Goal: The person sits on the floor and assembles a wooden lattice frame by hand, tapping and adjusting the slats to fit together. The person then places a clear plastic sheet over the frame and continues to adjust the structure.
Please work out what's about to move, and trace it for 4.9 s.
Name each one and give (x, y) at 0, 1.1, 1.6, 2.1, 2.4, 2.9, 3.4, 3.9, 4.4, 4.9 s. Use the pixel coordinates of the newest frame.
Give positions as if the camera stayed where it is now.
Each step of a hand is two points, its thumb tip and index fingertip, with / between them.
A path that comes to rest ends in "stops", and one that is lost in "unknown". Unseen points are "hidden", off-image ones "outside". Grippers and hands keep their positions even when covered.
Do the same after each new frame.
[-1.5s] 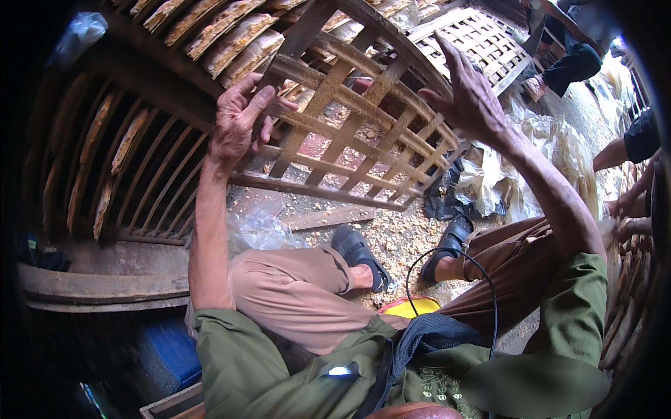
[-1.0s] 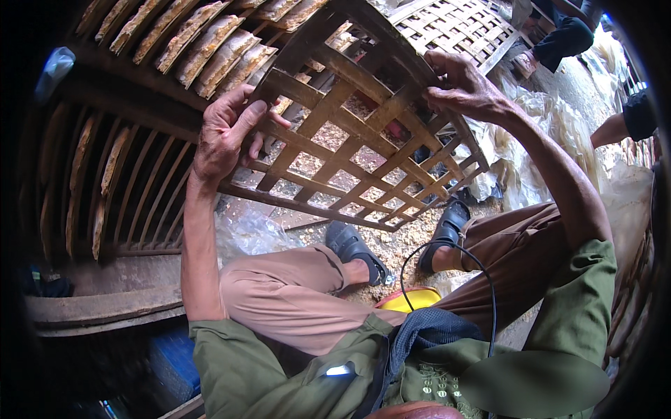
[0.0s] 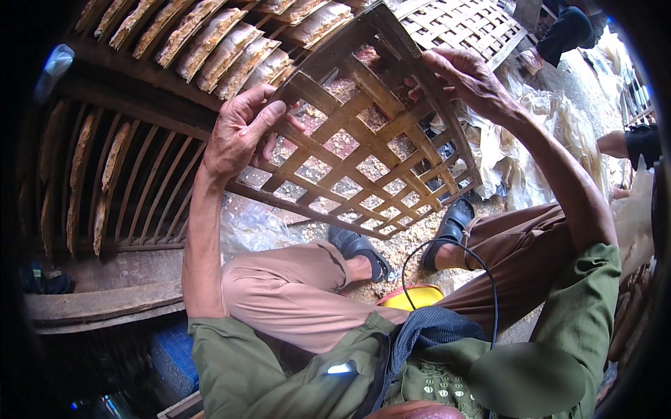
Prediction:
woven bamboo lattice frame: (354, 128) (355, 104) (353, 111) (346, 118) (342, 114) (383, 102) (385, 100) (382, 91) (380, 90) (374, 98)
left hand: (280, 104)/(293, 105) (248, 72)/(268, 75) (222, 67)/(247, 68) (227, 70)/(248, 67) (211, 80)/(232, 72) (301, 120)/(299, 105) (305, 129)/(309, 118) (317, 135)/(315, 134) (311, 135)/(316, 130) (289, 112)/(290, 108)
right hand: (423, 73)/(413, 69) (450, 35)/(449, 20) (400, 135)/(375, 75) (410, 132)/(383, 81) (439, 44)/(439, 46) (474, 24)/(465, 33) (477, 25)/(470, 37) (482, 24)/(477, 37) (483, 23)/(477, 30) (477, 26)/(472, 37)

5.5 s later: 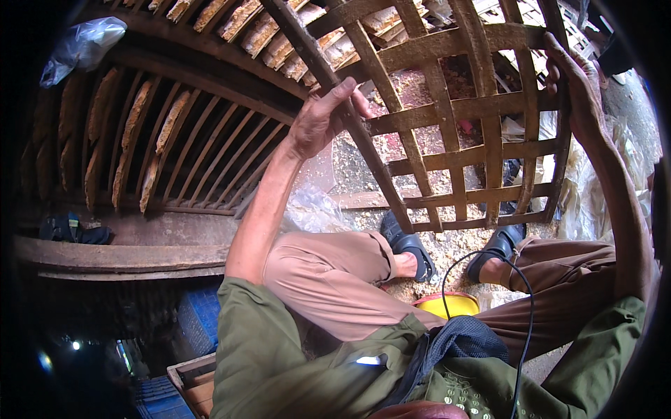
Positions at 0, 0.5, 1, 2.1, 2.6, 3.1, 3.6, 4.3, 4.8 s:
woven bamboo lattice frame: (446, 107) (448, 100) (441, 93) (444, 95) (437, 105) (445, 99) (454, 103) (456, 101) (441, 100)
left hand: (355, 92)/(364, 103) (364, 102)/(368, 100) (354, 83)/(361, 86) (362, 90)/(364, 90) (358, 89)/(364, 99) (363, 85)/(377, 93) (369, 102)/(375, 103) (389, 125)/(382, 115) (384, 93)/(363, 101)
right hand: (548, 40)/(544, 51) (551, 38)/(546, 48) (546, 40)/(538, 44) (544, 43)/(535, 50) (537, 48)/(530, 58) (545, 46)/(538, 56) stops

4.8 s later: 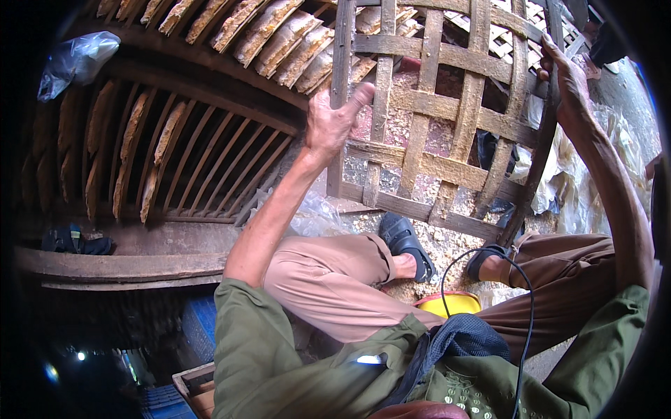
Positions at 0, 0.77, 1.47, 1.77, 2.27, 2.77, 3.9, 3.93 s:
woven bamboo lattice frame: (432, 100) (429, 97) (446, 81) (452, 84) (443, 81) (468, 96) (419, 103) (417, 101)
left hand: (375, 96)/(356, 104) (317, 74)/(342, 103) (334, 78)/(356, 109) (336, 80)/(358, 110) (333, 79)/(356, 108) (371, 85)/(386, 118) (309, 75)/(338, 99) (307, 75)/(335, 98)
right hand: (540, 39)/(534, 49) (458, 123)/(449, 56) (469, 151)/(447, 119) (480, 113)/(462, 51) (481, 155)/(460, 112) (456, 161)/(414, 99) (446, 192)/(419, 132) (445, 189)/(419, 128)

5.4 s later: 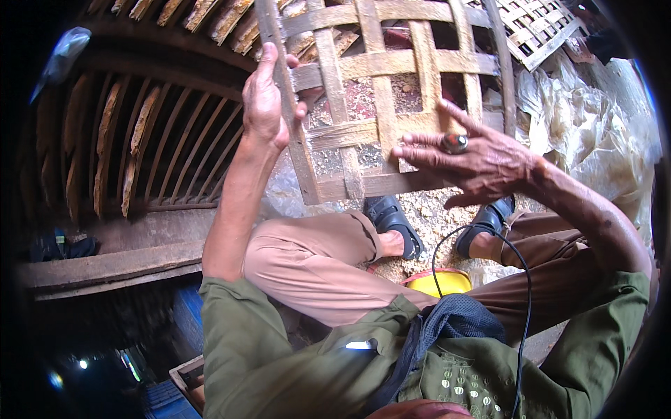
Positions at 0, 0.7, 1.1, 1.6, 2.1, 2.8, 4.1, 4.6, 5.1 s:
woven bamboo lattice frame: (383, 71) (367, 60) (365, 51) (381, 52) (380, 52) (381, 51) (372, 46) (380, 36) (391, 36)
left hand: (270, 45)/(292, 54) (254, 51)/(274, 56) (240, 54)/(267, 64) (249, 46)/(279, 56) (240, 46)/(276, 58) (249, 51)/(276, 56) (233, 53)/(265, 59) (250, 49)/(274, 55) (259, 50)/(289, 65)
right hand: (447, 195)/(402, 152) (459, 178)/(445, 155) (477, 93)/(481, 57) (496, 65)/(491, 59) (499, 55)/(487, 51) (500, 79)/(495, 71) (504, 70)/(487, 65) (505, 42)/(498, 44) (521, 21)/(509, 30)

